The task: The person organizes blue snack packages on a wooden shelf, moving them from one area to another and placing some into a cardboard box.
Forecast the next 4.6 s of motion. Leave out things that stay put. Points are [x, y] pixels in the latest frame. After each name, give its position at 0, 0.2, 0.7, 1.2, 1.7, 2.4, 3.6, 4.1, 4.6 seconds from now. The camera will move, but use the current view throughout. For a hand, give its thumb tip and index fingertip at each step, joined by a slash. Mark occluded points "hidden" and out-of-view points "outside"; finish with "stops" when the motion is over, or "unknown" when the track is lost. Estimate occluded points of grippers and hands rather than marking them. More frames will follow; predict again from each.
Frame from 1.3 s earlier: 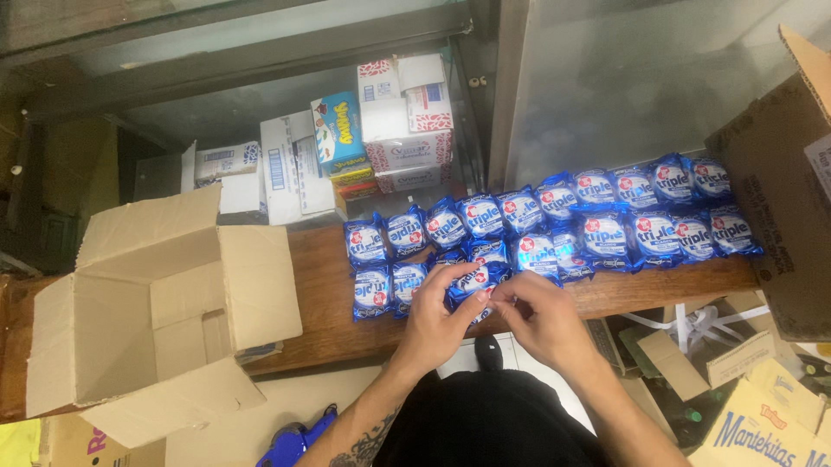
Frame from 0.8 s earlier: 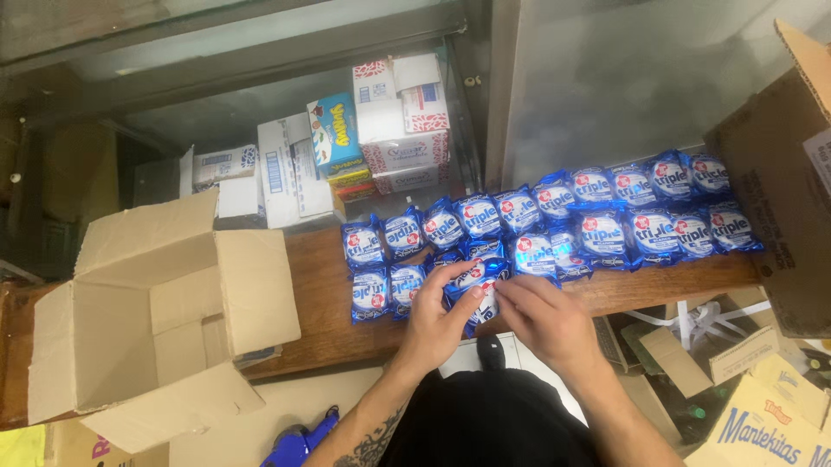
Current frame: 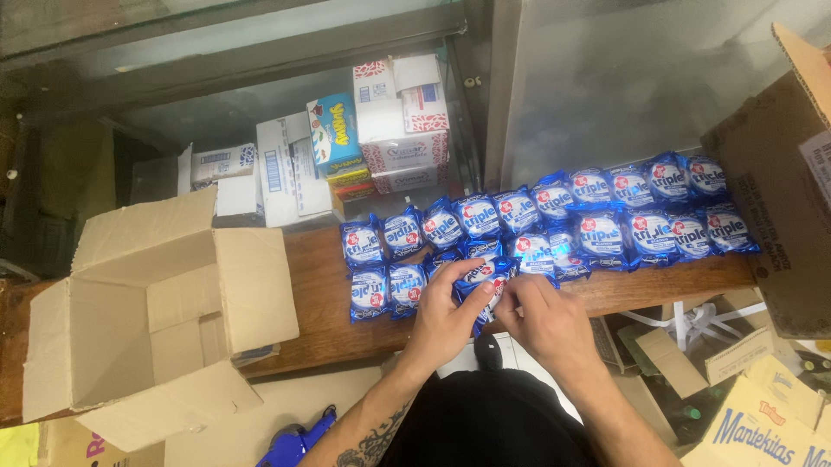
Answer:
blue Triple snack package: [484, 288] [484, 289] [490, 291] [495, 298] [497, 308] [481, 305] [510, 308] [514, 303] [516, 299]
left hand: [493, 284]/[482, 262] [491, 285]/[479, 263] [496, 277]/[482, 261] [510, 284]/[493, 270] [507, 290]/[495, 279] [486, 290]/[479, 283] [513, 295]/[507, 283] stops
right hand: [508, 291]/[508, 292] [508, 293]/[511, 294] [510, 296]/[514, 300] [523, 295]/[519, 306] [523, 304]/[522, 317] [557, 328]/[556, 330] [548, 318]/[554, 314] [520, 317]/[521, 304] [520, 318]/[520, 316]

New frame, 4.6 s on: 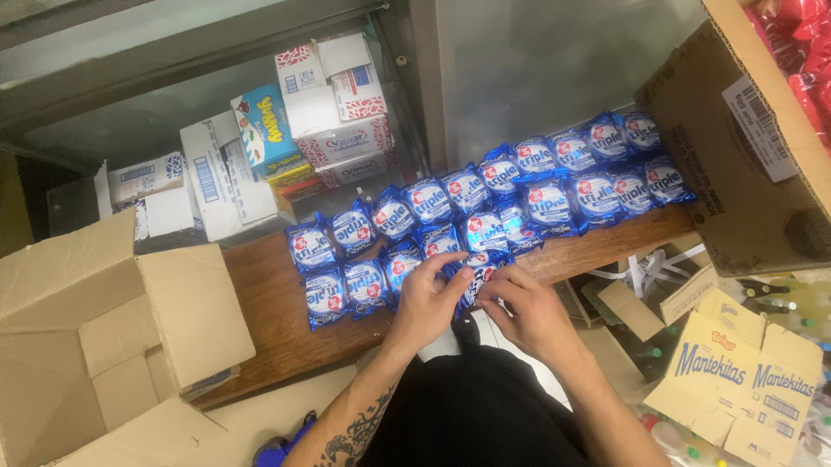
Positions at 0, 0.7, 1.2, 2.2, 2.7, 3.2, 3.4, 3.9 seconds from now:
blue Triple snack package: [474, 282] [477, 285] [480, 278] [494, 277] [495, 280] [460, 281] [458, 282] [450, 288]
left hand: [468, 275]/[467, 260] [469, 279]/[467, 267] [476, 275]/[472, 260] [494, 268]/[489, 256] [489, 270]/[482, 261] [447, 268]/[445, 258] [450, 271]/[446, 259] [439, 273]/[438, 263]
right hand: [480, 300]/[480, 299] [487, 301]/[488, 293] [489, 284]/[486, 282] [512, 292]/[511, 296] [523, 293]/[518, 300] [510, 299]/[511, 299] [507, 297]/[509, 297] [520, 295]/[537, 292]

